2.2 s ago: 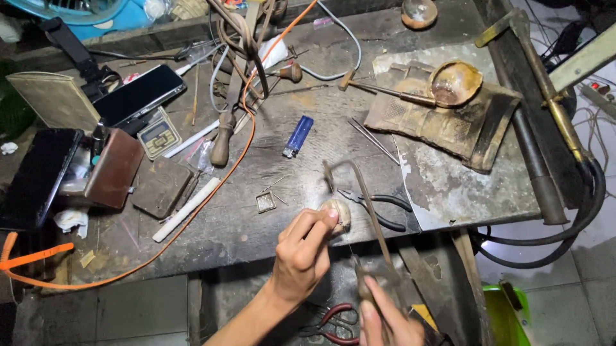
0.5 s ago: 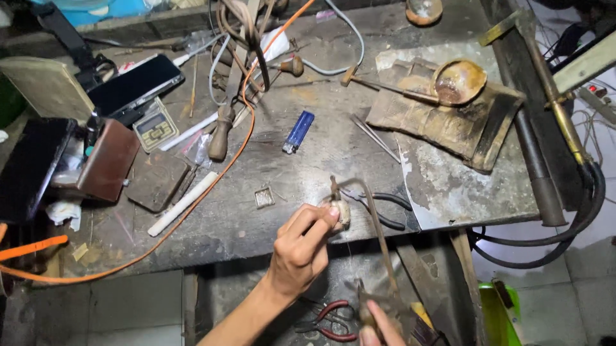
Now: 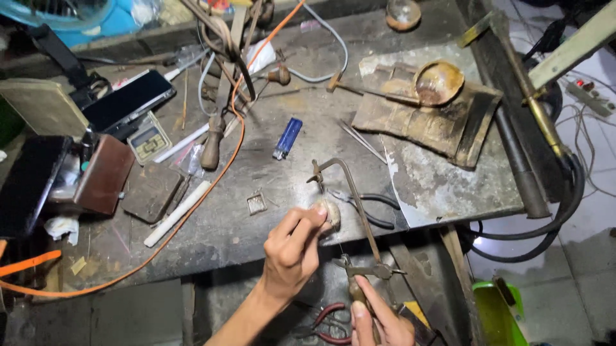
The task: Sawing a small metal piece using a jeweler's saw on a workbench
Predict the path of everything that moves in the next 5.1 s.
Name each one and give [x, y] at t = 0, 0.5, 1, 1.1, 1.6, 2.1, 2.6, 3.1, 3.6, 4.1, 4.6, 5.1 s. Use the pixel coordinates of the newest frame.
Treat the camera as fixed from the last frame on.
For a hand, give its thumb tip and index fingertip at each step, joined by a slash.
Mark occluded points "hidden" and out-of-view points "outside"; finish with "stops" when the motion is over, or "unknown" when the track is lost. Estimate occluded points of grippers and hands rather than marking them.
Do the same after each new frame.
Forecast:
jeweler's saw: [370, 235] [395, 221] [402, 233] [405, 233] [404, 231] [409, 228] [409, 234] [395, 233] [331, 263] [306, 272] [374, 245] [395, 243]
small silver ring: hidden [303, 218] [295, 219] [295, 218] [292, 232] [287, 234] [287, 234] [287, 234] [287, 234] [287, 234] [287, 234] [305, 217]
white wax candle stick: [178, 213] [178, 213] [178, 213] [178, 213] [178, 213] [178, 213] [178, 213] [189, 195] [291, 269] [252, 276] [186, 217] [183, 221]
left hand: [320, 223]/[324, 220] [292, 216]/[299, 208] [301, 234]/[291, 203] [301, 234]/[288, 202] [303, 239]/[294, 221] [327, 306]/[330, 291] [200, 225]/[197, 215] [185, 205]/[178, 196] [279, 279]/[284, 259] [248, 266]/[255, 245] [226, 233]/[225, 216] [303, 223]/[307, 208]
right hand: [363, 302]/[361, 277] [374, 284]/[377, 258] [384, 288]/[391, 267] [385, 288]/[393, 268] [386, 280]/[394, 263] [380, 277]/[395, 256] [378, 281]/[388, 259] [377, 282]/[385, 260] [361, 297]/[356, 288] [351, 305]/[345, 283] [372, 294]/[380, 273] [377, 295]/[387, 272]

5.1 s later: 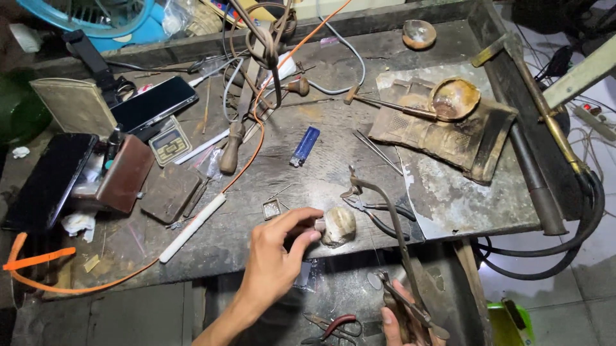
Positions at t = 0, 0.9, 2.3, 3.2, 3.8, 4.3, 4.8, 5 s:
jeweler's saw: [405, 258] [358, 255] [350, 240] [348, 243] [388, 274] [391, 273] [353, 253] [348, 246]
right hand: [385, 310]/[396, 287] [359, 316]/[355, 295] [348, 292]/[347, 277] [345, 298]/[345, 281] [364, 331]/[370, 315] [366, 329]/[370, 312] [352, 311]/[350, 294] [347, 299]/[346, 284]

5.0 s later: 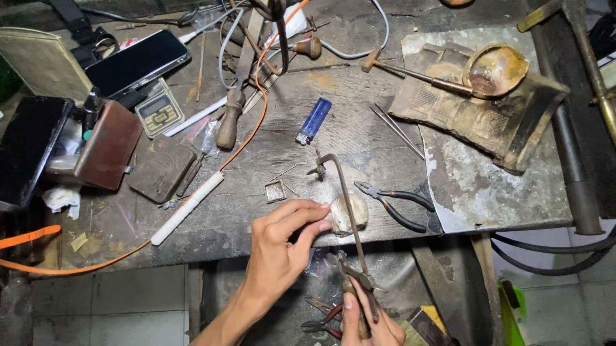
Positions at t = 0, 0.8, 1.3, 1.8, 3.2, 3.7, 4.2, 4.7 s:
jeweler's saw: [357, 238] [358, 235] [365, 254] [368, 239] [365, 237] [374, 253] [368, 236] [365, 249]
right hand: [353, 295]/[353, 279] [352, 299]/[353, 278] [354, 315]/[357, 287] [354, 297]/[356, 277] [351, 299]/[352, 274] [361, 310]/[356, 286] [353, 299]/[351, 274] [356, 304]/[355, 283]

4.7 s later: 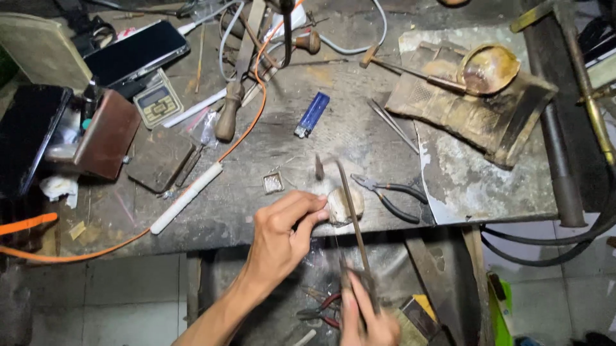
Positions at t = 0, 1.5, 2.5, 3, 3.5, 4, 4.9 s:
jeweler's saw: [360, 242] [357, 246] [359, 227] [356, 228] [358, 226] [357, 229] [368, 254]
right hand: [351, 296]/[350, 275] [345, 297]/[346, 277] [349, 282]/[355, 262] [347, 281]/[352, 261] [349, 280]/[355, 261] [353, 290]/[356, 267] [362, 322]/[366, 300]

